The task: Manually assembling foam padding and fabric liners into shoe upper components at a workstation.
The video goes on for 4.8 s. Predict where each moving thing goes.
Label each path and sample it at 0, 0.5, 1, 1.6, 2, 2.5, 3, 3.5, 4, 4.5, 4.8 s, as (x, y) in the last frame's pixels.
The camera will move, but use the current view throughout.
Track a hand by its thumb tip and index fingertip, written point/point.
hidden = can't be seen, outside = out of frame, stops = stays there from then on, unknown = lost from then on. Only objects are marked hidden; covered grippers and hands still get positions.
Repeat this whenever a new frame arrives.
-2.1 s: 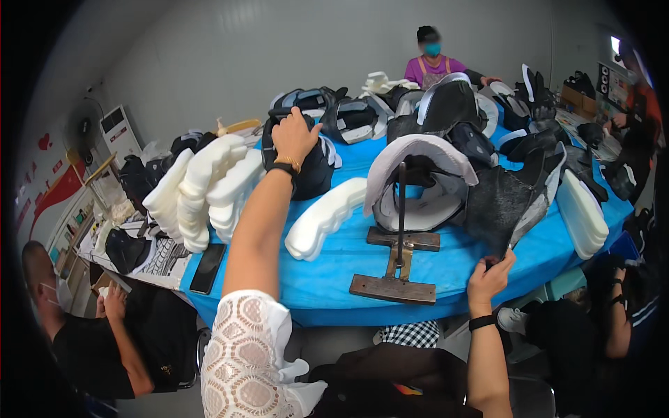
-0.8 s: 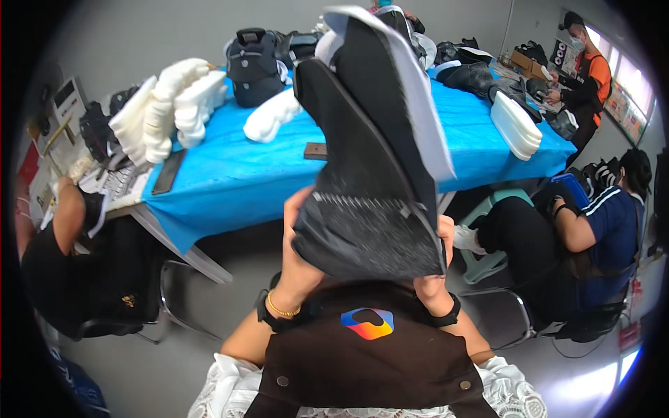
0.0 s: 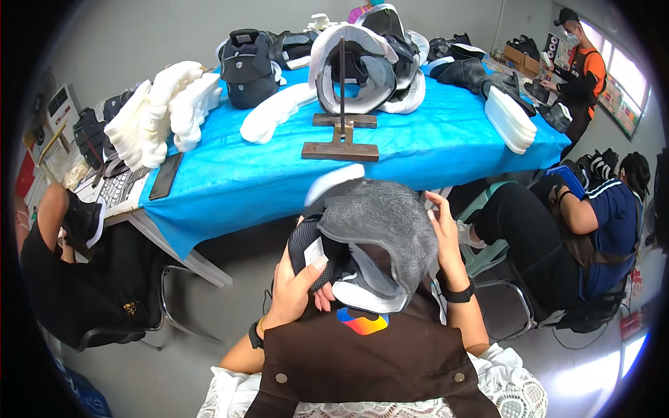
black and grey shoe upper: (366, 240) (346, 230) (366, 245) (361, 247) (358, 251) (340, 252) (341, 253) (349, 252) stops
white foam padding piece: (274, 109) (274, 109) (274, 109) (274, 109) (274, 109) (274, 109) (274, 109) (274, 109) (278, 99) (277, 129) (363, 175)
small stack of white foam padding: (276, 116) (276, 116) (276, 116) (276, 116) (276, 116) (276, 116) (276, 116) (276, 116) (282, 106) (286, 137) (371, 199)
left hand: (321, 260)/(309, 224) (311, 248)/(309, 241) (346, 287)/(350, 254) (348, 280)/(341, 244) (335, 271)/(327, 241) (330, 268)/(320, 239) (329, 269)/(320, 242) (275, 149)/(265, 131) (260, 124)/(256, 113) (256, 189)/(247, 178) (318, 252)/(309, 236)
right hand: (426, 209)/(431, 191) (422, 247)/(416, 193) (432, 233)/(417, 183) (440, 208)/(410, 207) (421, 213)/(412, 208) (426, 208)/(388, 199) (446, 221)/(434, 215) (429, 215)/(416, 211) (428, 220)/(414, 220) (421, 220)/(415, 185) (356, 252)/(381, 181)

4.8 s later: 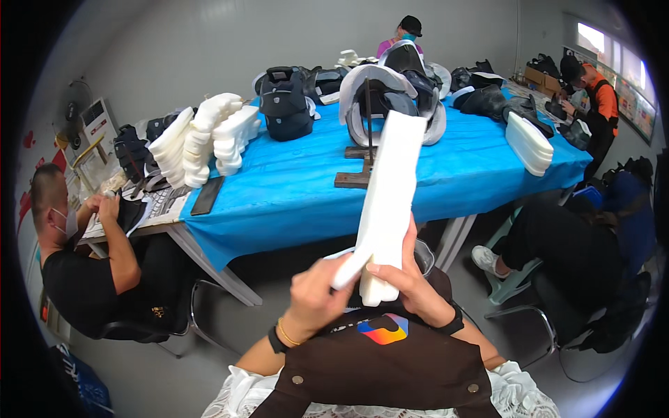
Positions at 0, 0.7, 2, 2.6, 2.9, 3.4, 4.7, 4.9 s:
black and grey shoe upper: (418, 261) (418, 261) (418, 261) (418, 261) (418, 261) (418, 261) (388, 283) (388, 275)
white foam padding piece: (387, 199) (175, 211) (341, 255) (339, 259) (349, 272) (353, 266) (399, 238) (360, 226)
small stack of white foam padding: (393, 219) (283, 160) (294, 176) stops
left hand: (346, 264)/(338, 249) (162, 260)/(171, 253) (303, 273)/(314, 248) (335, 287)/(312, 250) (339, 302)/(310, 252) (344, 292)/(308, 247) (397, 252)/(397, 229) (371, 242)/(374, 225)
right hand: (378, 263)/(404, 205) (295, 158)/(284, 174) (369, 268)/(332, 254) (361, 289)/(363, 236) (379, 274)/(374, 224) (375, 276)/(382, 227) (423, 258)/(420, 235) (414, 248)/(415, 227)

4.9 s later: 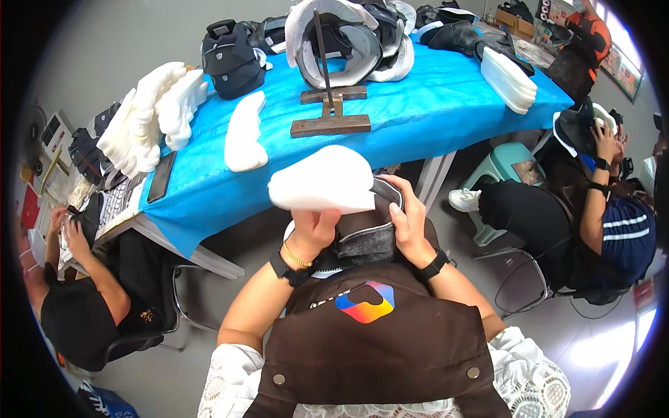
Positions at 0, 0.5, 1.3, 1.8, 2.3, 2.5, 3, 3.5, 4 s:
black and grey shoe upper: (364, 232) (343, 231) (290, 238) (293, 235) (292, 236) (294, 236) (299, 238) (303, 233) (303, 232)
white foam padding piece: (322, 182) (265, 221) (319, 261) (321, 269) (326, 270) (326, 273) (327, 273) (341, 276) (350, 265)
left hand: (337, 200)/(339, 179) (276, 257)/(280, 199) (317, 272)/(302, 250) (322, 277)/(309, 254) (325, 280)/(313, 254) (330, 283)/(314, 255) (330, 272)/(315, 250) (338, 262)/(322, 254) (338, 260)/(326, 257)
right hand: (389, 199)/(387, 174) (357, 194)/(342, 152) (337, 245)/(316, 209) (341, 259)/(317, 223) (340, 265)/(318, 225) (342, 267)/(320, 225) (345, 272)/(326, 224) (358, 272)/(330, 230) (353, 261)/(333, 216)

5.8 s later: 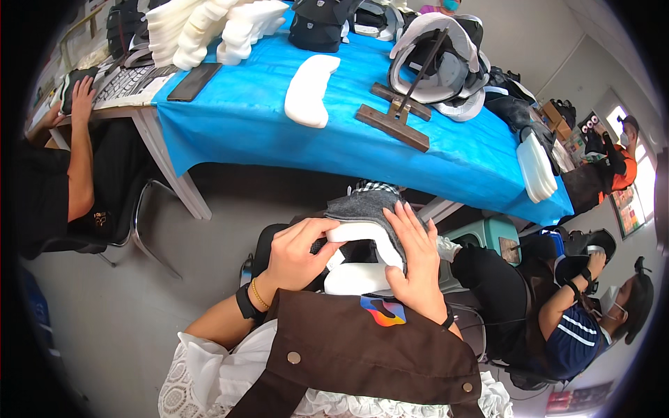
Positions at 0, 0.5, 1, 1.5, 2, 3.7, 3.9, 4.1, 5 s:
black and grey shoe upper: (371, 217) (367, 217) (372, 217) (393, 198) (391, 167) (357, 190) (351, 200) (351, 214) (410, 163)
white foam padding piece: (368, 251) (365, 250) (367, 248) (356, 230) hidden hidden hidden hidden (293, 204)
left hand: (344, 237)/(339, 223) (343, 233)/(331, 227) (342, 229)/(328, 230) (351, 229)/(358, 200) (340, 176)/(347, 162) (296, 211)/(292, 190) (300, 216)/(295, 192) (302, 214)/(293, 208) (279, 201)/(314, 144)
right hand: (391, 262)/(390, 210) (387, 266)/(388, 212) (390, 271)/(395, 213) (350, 266)/(391, 221) (385, 270)/(393, 251) (388, 238)/(350, 236) (375, 236)/(355, 241) (383, 239)/(362, 250) (476, 228)/(465, 180)

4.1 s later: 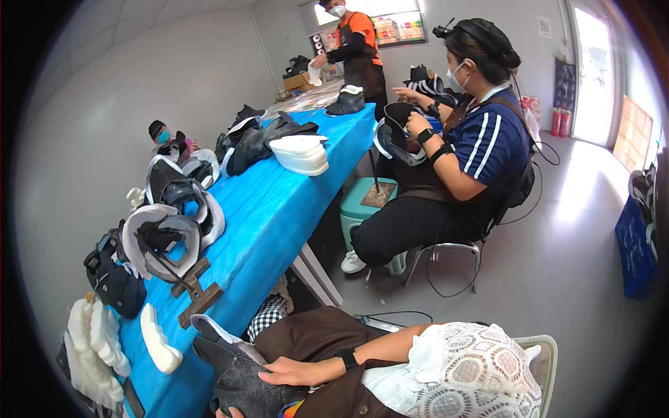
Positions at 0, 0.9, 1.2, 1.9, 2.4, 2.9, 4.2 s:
black and grey shoe upper: (243, 376) (186, 357) (237, 369) (254, 374) (262, 366) (254, 369) (255, 371)
white foam padding piece: hidden (202, 417) outside (249, 402) (248, 394) (235, 383) (241, 382)
left hand: (230, 405)/(229, 404) outside/(180, 381) outside/(201, 385) (244, 400)/(237, 371) (258, 396)/(246, 372) (256, 376)/(246, 361) (255, 378)/(253, 374)
right hand: (260, 370)/(276, 378) (219, 354)/(201, 330) (170, 339)/(195, 341) (246, 381)/(214, 348) (289, 388)/(235, 365) (278, 379)/(228, 361) (262, 382)/(224, 361)

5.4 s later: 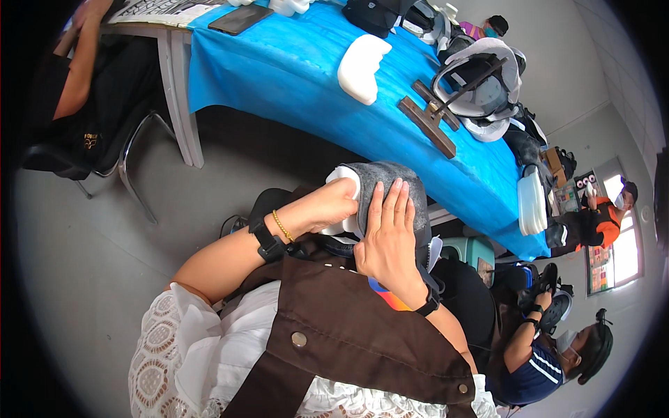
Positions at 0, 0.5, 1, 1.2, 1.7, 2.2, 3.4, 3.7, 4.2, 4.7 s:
black and grey shoe upper: (385, 204) (387, 205) (386, 206) (387, 207) (380, 207) (389, 203) (371, 186) (366, 189) (386, 198) (415, 220)
white foam padding piece: (343, 186) (344, 187) (346, 189) (346, 189) (342, 185) (341, 167) (324, 157) (318, 151) (313, 193) (398, 156)
left hand: (351, 207)/(356, 209) (351, 220)/(361, 217) (358, 224)/(358, 215) (348, 225)/(364, 207) (380, 196)/(374, 202) (387, 181)/(390, 173) (354, 218)/(347, 200) (349, 208)/(332, 204) (335, 227)/(317, 191) (375, 193)/(391, 188)

